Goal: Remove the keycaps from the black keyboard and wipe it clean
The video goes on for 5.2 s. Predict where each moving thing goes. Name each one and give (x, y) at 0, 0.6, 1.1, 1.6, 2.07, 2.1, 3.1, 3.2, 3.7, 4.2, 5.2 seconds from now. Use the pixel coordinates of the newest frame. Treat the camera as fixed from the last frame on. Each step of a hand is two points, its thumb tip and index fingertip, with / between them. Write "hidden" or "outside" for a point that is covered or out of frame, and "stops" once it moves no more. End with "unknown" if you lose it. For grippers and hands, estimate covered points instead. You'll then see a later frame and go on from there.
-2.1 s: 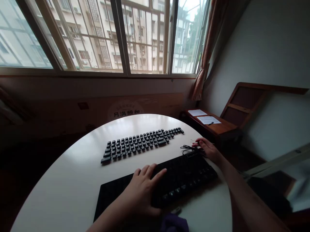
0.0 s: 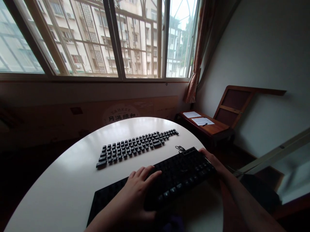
wire keycap puller: (209, 156) (205, 153) (206, 155) (208, 151) (203, 148) (203, 148) (198, 155) (198, 155) (197, 161) (201, 160) (173, 194)
left hand: (153, 217)/(161, 173) (158, 214)/(161, 175) (158, 213)/(161, 176) (158, 211)/(159, 176) (153, 209)/(157, 174) (153, 209)/(157, 174) (151, 207)/(157, 174) (151, 208)/(157, 174) (149, 207)/(157, 174) (149, 208)/(157, 174) (153, 185)/(150, 193)
right hand: (201, 160)/(198, 157) (199, 156)/(202, 154) (198, 156)/(200, 155) (201, 148)/(200, 145) (198, 147)/(195, 151) (198, 147)/(196, 151) (193, 155)/(193, 162) (193, 156)/(193, 162) (192, 160)/(192, 166) (194, 159)/(195, 166) (170, 198)/(164, 202)

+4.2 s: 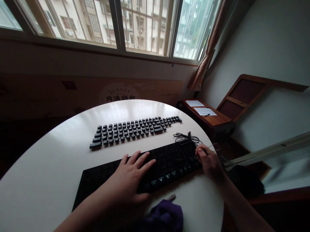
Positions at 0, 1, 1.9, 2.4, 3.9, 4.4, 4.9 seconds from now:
wire keycap puller: (205, 151) (176, 191) (161, 177) hidden hidden hidden hidden
black keycap: hidden (151, 174) (142, 165) (171, 118) (168, 128) stops
left hand: (145, 195)/(155, 161) (152, 176)/(147, 184) (146, 169)/(157, 161) (153, 181)/(155, 158) (149, 183)/(159, 167) (151, 185)/(158, 167) (152, 185)/(158, 167)
right hand: (198, 149)/(197, 156) (172, 194)/(165, 198) (149, 174)/(139, 169) (171, 121)/(170, 118) (169, 130)/(168, 129) stops

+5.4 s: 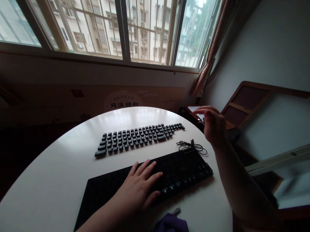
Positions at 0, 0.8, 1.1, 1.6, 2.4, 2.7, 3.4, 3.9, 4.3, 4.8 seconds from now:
wire keycap puller: hidden (214, 155) (211, 152) (208, 160) (218, 155) (186, 166) (168, 168) (155, 182) (156, 176) hidden
black keycap: hidden hidden hidden hidden (206, 162) (169, 173) (142, 163) (161, 147) (171, 139) (179, 132)
left hand: (155, 192)/(162, 175) (156, 191)/(162, 174) (156, 192)/(162, 174) (156, 191)/(163, 174) (156, 193)/(162, 174) (156, 178)/(157, 173) (143, 166)/(143, 173) (146, 170)/(147, 175) (149, 168)/(153, 168) (150, 183)/(153, 168)
right hand: (207, 112)/(194, 114) (207, 151)/(206, 159) (204, 150)/(205, 159) (201, 159)/(202, 167) (210, 151)/(209, 159) (178, 162)/(178, 167) (158, 166)/(159, 169) (151, 170)/(142, 167) (147, 169)/(143, 165) (180, 133)/(178, 132)

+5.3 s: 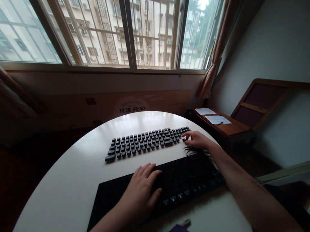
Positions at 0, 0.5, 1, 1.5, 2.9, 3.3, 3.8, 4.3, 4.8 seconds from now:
right hand: (186, 143)/(182, 138) (184, 141)/(182, 139) (183, 140)/(181, 138) (183, 140)/(182, 139) (222, 163)/(216, 160) (224, 161)/(222, 168) (222, 159)/(219, 166) (219, 161)/(217, 167) (222, 162)/(221, 170)

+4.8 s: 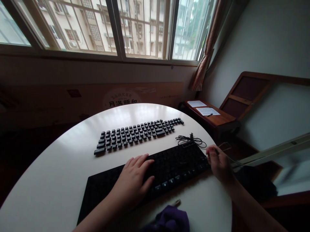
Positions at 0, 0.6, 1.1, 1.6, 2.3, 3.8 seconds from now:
wire keycap puller: (217, 151) (223, 152) (175, 174) (158, 166) (154, 172) hidden
black keycap: hidden (205, 154) (147, 164) (133, 159) hidden (176, 128)
left hand: (151, 176)/(153, 162) (151, 175)/(153, 162) (147, 174)/(150, 164) (137, 160)/(141, 162) (144, 162)/(147, 168) (151, 182)/(156, 169)
right hand: (210, 148)/(208, 155) (219, 146)/(215, 151) (169, 181)/(161, 178) (151, 170)/(144, 166) (149, 162)/(141, 163) (177, 130)/(174, 127)

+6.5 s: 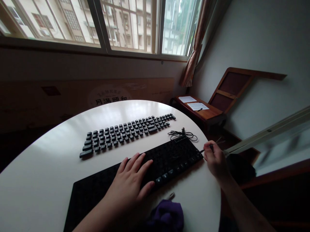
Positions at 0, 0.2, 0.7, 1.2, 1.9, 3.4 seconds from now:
wire keycap puller: hidden (209, 147) (209, 147) (207, 149) (213, 150) (197, 187)
long black keycap: (199, 154) (199, 154) (199, 154) (200, 154) (201, 154) (150, 170)
left hand: (151, 182)/(152, 162) (150, 182)/(152, 163) (151, 182)/(152, 162) (151, 182)/(152, 163) (150, 182)/(152, 162) (146, 180)/(146, 176)

